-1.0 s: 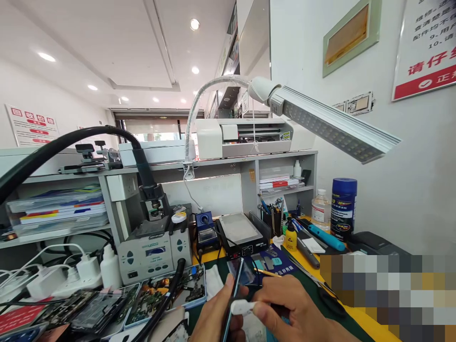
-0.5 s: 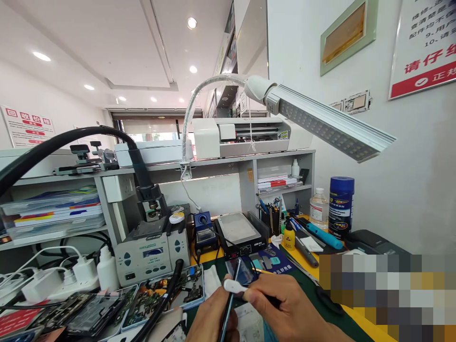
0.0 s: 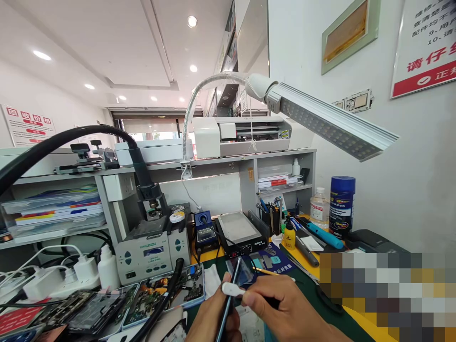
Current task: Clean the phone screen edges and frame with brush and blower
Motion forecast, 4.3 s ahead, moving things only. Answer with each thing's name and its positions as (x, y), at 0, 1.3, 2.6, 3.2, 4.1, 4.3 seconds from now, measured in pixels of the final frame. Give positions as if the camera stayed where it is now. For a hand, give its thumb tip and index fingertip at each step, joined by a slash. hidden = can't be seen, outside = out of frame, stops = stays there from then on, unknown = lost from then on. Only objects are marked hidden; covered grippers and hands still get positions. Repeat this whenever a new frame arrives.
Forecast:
black smartphone with cracked screen: (228, 304) (228, 304) (228, 301) (220, 298) stops
white toothbrush: (256, 298) (260, 298) (262, 298) (257, 319) (261, 308) (262, 295)
left hand: (238, 286)/(243, 284) (232, 258)/(242, 279) (228, 265)/(234, 286) (226, 266)/(223, 271) (224, 267)/(223, 270) (225, 270)/(223, 271)
right hand: (243, 292)/(260, 324) (247, 298)/(255, 325) (252, 296)/(262, 320) (250, 313)/(247, 325) (249, 309)/(249, 319) (250, 298)/(254, 313)

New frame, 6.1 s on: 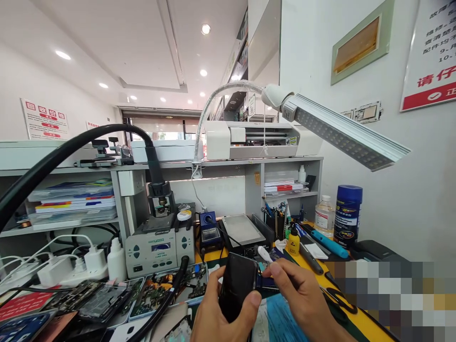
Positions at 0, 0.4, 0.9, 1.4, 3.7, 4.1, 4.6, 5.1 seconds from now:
black smartphone with cracked screen: (237, 290) (239, 292) (246, 297) (246, 299) (233, 301) stops
white toothbrush: (276, 271) (277, 271) (279, 276) (281, 275) (272, 308) (273, 301) (273, 322) (274, 317)
left hand: (249, 286)/(233, 271) (258, 312)/(223, 263) (254, 306)/(226, 262) (251, 315)/(226, 260) (232, 266)/(239, 278) (239, 268)/(240, 275) (238, 268)/(238, 273) (238, 268)/(236, 272)
right hand: (271, 264)/(264, 281) (272, 264)/(265, 285) (269, 273)/(273, 297) (266, 268)/(286, 295) (259, 303)/(267, 326) (259, 299)/(272, 322) (258, 313)/(271, 333) (261, 313)/(272, 334)

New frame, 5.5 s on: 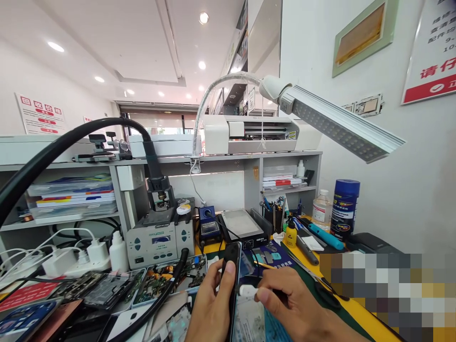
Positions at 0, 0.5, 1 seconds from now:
white toothbrush: (271, 295) (265, 306) (267, 302)
left hand: (235, 258)/(235, 263) (235, 257)/(235, 261) (231, 258)/(225, 257)
right hand: (259, 290)/(267, 312) (258, 306)/(256, 312) (259, 299)/(261, 313)

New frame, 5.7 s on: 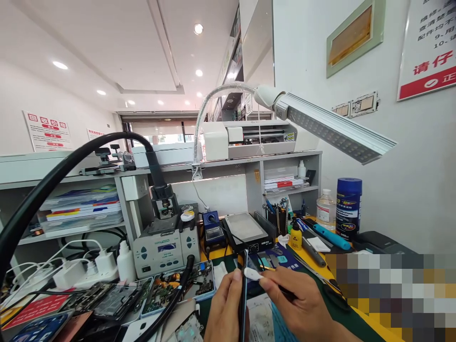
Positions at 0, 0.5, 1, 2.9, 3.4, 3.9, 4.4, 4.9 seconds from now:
black smartphone with cracked screen: hidden hidden hidden (206, 282) (210, 284) (227, 285) (242, 274) (270, 299)
white toothbrush: (274, 286) (271, 304) (276, 292) hidden hidden (258, 266) (271, 243) (283, 250)
right hand: (263, 279)/(256, 287) (263, 294)/(256, 297) (265, 287)/(258, 288) unknown

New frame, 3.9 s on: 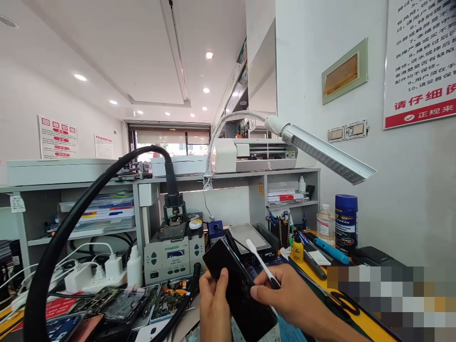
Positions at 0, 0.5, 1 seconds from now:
black smartphone with cracked screen: (239, 288) (251, 279) (277, 302)
white toothbrush: (266, 271) (277, 251) (288, 258)
right hand: (251, 292)/(257, 296) (266, 266)/(267, 268) (287, 283)/(284, 281)

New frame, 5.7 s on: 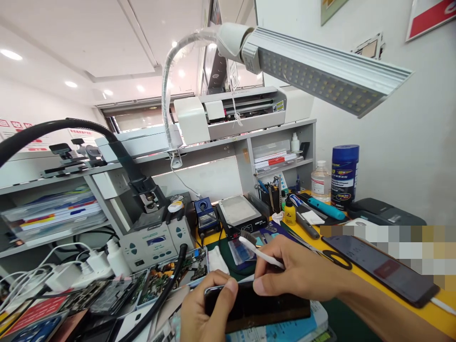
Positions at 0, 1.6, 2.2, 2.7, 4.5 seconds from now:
white toothbrush: (268, 257) (268, 264) (265, 258) (268, 263) (276, 282)
right hand: (254, 294)/(265, 294) (252, 296)/(264, 299) (261, 280)/(276, 284) (265, 296)/(263, 294) (268, 294)/(249, 286)

